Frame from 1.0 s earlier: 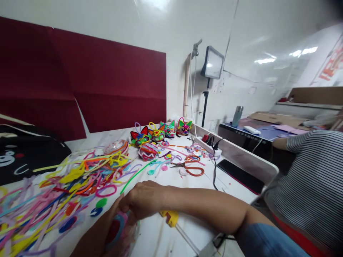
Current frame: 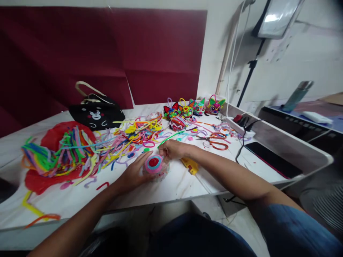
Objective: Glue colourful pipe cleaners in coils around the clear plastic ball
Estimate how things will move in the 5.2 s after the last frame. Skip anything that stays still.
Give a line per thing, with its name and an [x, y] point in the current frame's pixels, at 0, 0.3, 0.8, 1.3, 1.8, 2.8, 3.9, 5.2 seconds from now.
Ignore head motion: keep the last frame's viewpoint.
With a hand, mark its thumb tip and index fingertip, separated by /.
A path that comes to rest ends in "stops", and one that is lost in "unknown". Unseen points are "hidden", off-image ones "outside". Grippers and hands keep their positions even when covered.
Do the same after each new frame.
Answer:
clear plastic ball with red, blue and pink coils: [157, 166] [158, 165] [158, 164] [158, 165] [159, 163] [160, 163] [157, 164] [169, 152]
yellow hot glue gun: [190, 165] [190, 165] [190, 165] [190, 165] [190, 165] [190, 165] [189, 162] [188, 156]
left hand: [156, 172]/[153, 153] [160, 168]/[158, 154] [160, 163]/[160, 156] [158, 164]/[158, 155] [159, 162]/[158, 154] [160, 162]/[158, 154] [162, 173]/[153, 154] [173, 163]/[165, 138]
right hand: [168, 163]/[164, 158] [166, 162]/[163, 157] [158, 162]/[161, 157] [177, 152]/[177, 151] [188, 148]/[187, 150] [189, 149]/[188, 151] [198, 167]/[192, 160] [194, 164]/[186, 154]

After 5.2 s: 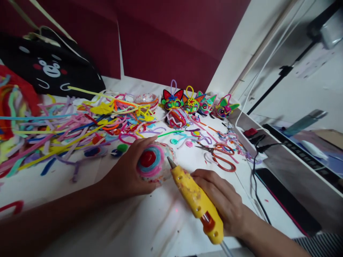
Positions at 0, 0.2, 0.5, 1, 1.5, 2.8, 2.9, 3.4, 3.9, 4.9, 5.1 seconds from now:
yellow hot glue gun: [197, 203] [196, 205] [195, 199] [194, 204] [190, 205] [192, 209] stops
left hand: [158, 181]/[156, 139] [158, 180]/[156, 139] [157, 177]/[153, 137] [158, 178]/[155, 140] [156, 177]/[155, 142] [157, 180]/[157, 145] stops
right hand: [203, 217]/[189, 185] [202, 213]/[186, 185] [199, 216]/[184, 185] [202, 219]/[184, 190] [200, 218]/[186, 193] [203, 222]/[184, 198] [203, 222]/[185, 198] [204, 224]/[186, 200] [205, 222]/[186, 197] [204, 223]/[186, 201] [204, 220]/[187, 200]

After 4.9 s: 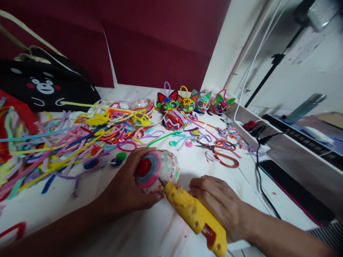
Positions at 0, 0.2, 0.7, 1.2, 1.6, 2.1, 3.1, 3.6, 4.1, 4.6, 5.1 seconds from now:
clear plastic ball with red, blue and pink coils: [156, 170] [157, 170] [157, 170] [157, 170] [157, 170] [155, 170] [156, 176] [158, 175] [156, 176] [152, 172] [151, 179]
yellow hot glue gun: [195, 215] [196, 213] [196, 215] [196, 213] [196, 212] [209, 208] [196, 168] [196, 166] [193, 171] [191, 167] [201, 182]
left hand: [159, 190]/[154, 151] [159, 189]/[154, 151] [161, 192]/[155, 151] [159, 192]/[154, 150] [158, 190]/[153, 151] [160, 193]/[154, 151] [159, 186]/[156, 154] [156, 181]/[156, 154] [157, 182]/[155, 156] [149, 181]/[152, 154] [151, 187]/[154, 152]
right hand: [207, 227]/[189, 205] [207, 224]/[190, 203] [207, 227]/[189, 204] [208, 225]/[191, 204] [208, 223]/[190, 203] [207, 212]/[192, 192] [170, 184]/[179, 172] [171, 180]/[172, 172] [169, 187]/[177, 177] [174, 184]/[180, 173] [207, 191]/[199, 178]

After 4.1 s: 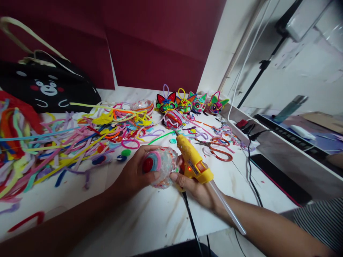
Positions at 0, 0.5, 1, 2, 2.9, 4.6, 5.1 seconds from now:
clear plastic ball with red, blue and pink coils: [161, 167] [156, 165] [155, 172] [153, 170] [153, 174] [150, 174] [150, 174]
yellow hot glue gun: [193, 160] [190, 157] [199, 173] [192, 175] stops
left hand: [161, 172]/[158, 151] [154, 172]/[155, 149] [155, 178]/[156, 148] [155, 176]/[155, 139] [157, 165]/[161, 155] [112, 135]/[111, 127] [94, 100]/[94, 98]
right hand: [173, 174]/[179, 167] [177, 172]/[181, 164] [204, 182]/[197, 170] [203, 183]/[194, 169] [200, 151]/[196, 156] [196, 162]/[191, 170] [195, 161]/[192, 170]

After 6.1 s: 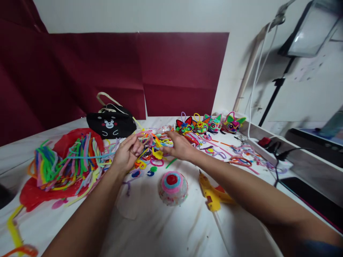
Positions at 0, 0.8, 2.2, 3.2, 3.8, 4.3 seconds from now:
pink pipe cleaner: [153, 135] [148, 133] [175, 156] [184, 155] [173, 148] [177, 151]
left hand: [139, 136]/[143, 137] [121, 132]/[124, 134] [164, 152]/[163, 152] [165, 161]/[168, 161] [159, 154]/[159, 152] [159, 155]/[161, 156]

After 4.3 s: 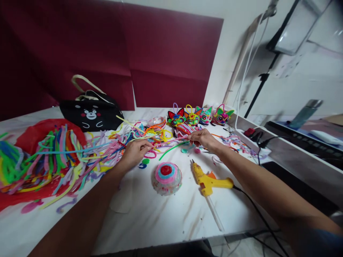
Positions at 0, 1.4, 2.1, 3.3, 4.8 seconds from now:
pink pipe cleaner: [170, 143] [171, 136] [178, 142] [183, 154] [188, 205]
left hand: [151, 147]/[153, 149] [138, 142]/[139, 142] [163, 147]/[165, 153] [167, 150]/[170, 150] [162, 187]/[171, 155]
right hand: [186, 138]/[190, 143] [193, 126]/[195, 125] [191, 148]/[193, 145] [193, 165]/[181, 155] [210, 188]/[199, 176]

